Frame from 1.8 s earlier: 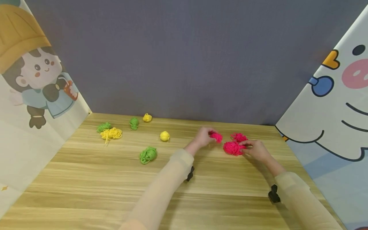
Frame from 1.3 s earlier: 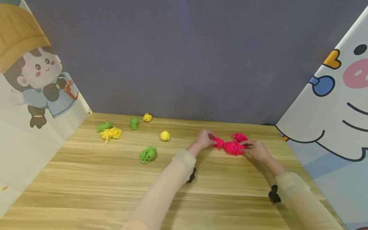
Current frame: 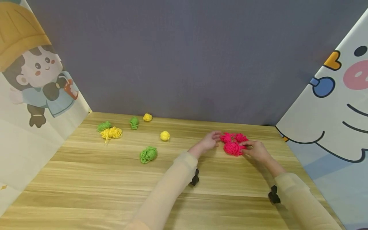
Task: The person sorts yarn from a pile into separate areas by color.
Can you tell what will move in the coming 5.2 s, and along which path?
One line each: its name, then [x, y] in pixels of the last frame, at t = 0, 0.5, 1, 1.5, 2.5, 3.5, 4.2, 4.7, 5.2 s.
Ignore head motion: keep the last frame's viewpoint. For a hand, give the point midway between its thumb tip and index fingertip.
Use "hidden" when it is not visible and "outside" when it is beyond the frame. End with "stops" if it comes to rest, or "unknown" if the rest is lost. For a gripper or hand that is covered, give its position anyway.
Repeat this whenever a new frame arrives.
left hand: [221, 139] [222, 134] [218, 131] [206, 130] [173, 138] [151, 152] [151, 156] stops
right hand: [243, 149] [243, 148] [242, 141] [236, 136] [229, 135] [227, 137] [229, 137] stops

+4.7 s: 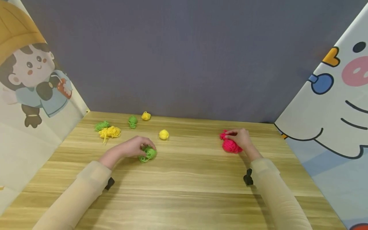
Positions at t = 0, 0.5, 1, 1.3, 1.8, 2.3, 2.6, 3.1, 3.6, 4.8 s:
large loose green yarn ball: [148, 154] [149, 154] [153, 155] [156, 153] [161, 152] [174, 152] [183, 153] [196, 158] [203, 162] [207, 165]
left hand: [152, 154] [152, 154] [156, 154] [159, 153] [164, 151] [176, 150] [186, 152] [199, 155] [207, 160] [213, 163]

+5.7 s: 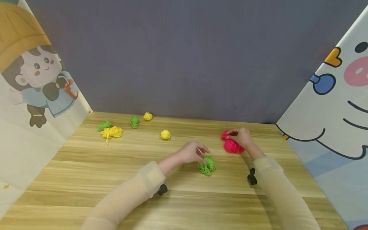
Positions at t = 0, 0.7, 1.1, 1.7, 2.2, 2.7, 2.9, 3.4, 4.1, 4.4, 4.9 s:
left hand: [210, 159] [198, 149] [185, 140] [167, 129] [154, 122] [145, 118] [144, 116] [140, 116] [137, 118] [136, 120] [137, 121]
right hand: [229, 136] [232, 130] [231, 134] [225, 143] [220, 150] [214, 157] [212, 159] [209, 163] stops

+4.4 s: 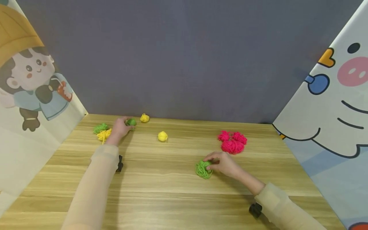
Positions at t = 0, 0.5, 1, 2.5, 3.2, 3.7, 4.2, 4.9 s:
small green yarn ball: [132, 123] [133, 125] [134, 126] [134, 127] [135, 125] [138, 125] [144, 127] [156, 137]
left hand: [132, 122] [133, 123] [134, 125] [135, 125] [136, 124] [139, 124] [145, 126] [158, 137]

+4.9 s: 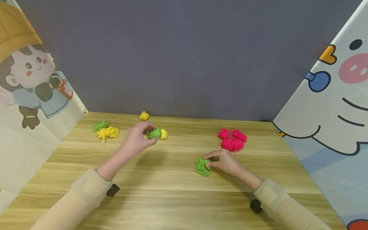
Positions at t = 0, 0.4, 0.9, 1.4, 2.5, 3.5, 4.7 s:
small green yarn ball: [155, 134] [164, 145] [175, 157] [184, 167] [195, 175] stops
left hand: [158, 135] [167, 146] [178, 159] [188, 169] [198, 179] [196, 176] [172, 158]

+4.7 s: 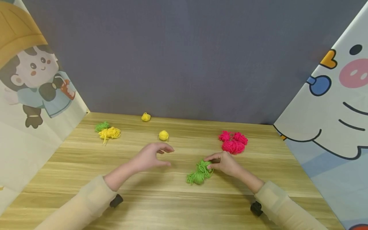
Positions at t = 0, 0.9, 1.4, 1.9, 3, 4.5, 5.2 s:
left hand: [173, 159] [146, 138] [128, 124] [115, 117] [102, 122] [102, 126] [98, 121]
right hand: [207, 166] [208, 164] [206, 167] [202, 173] [198, 181] stops

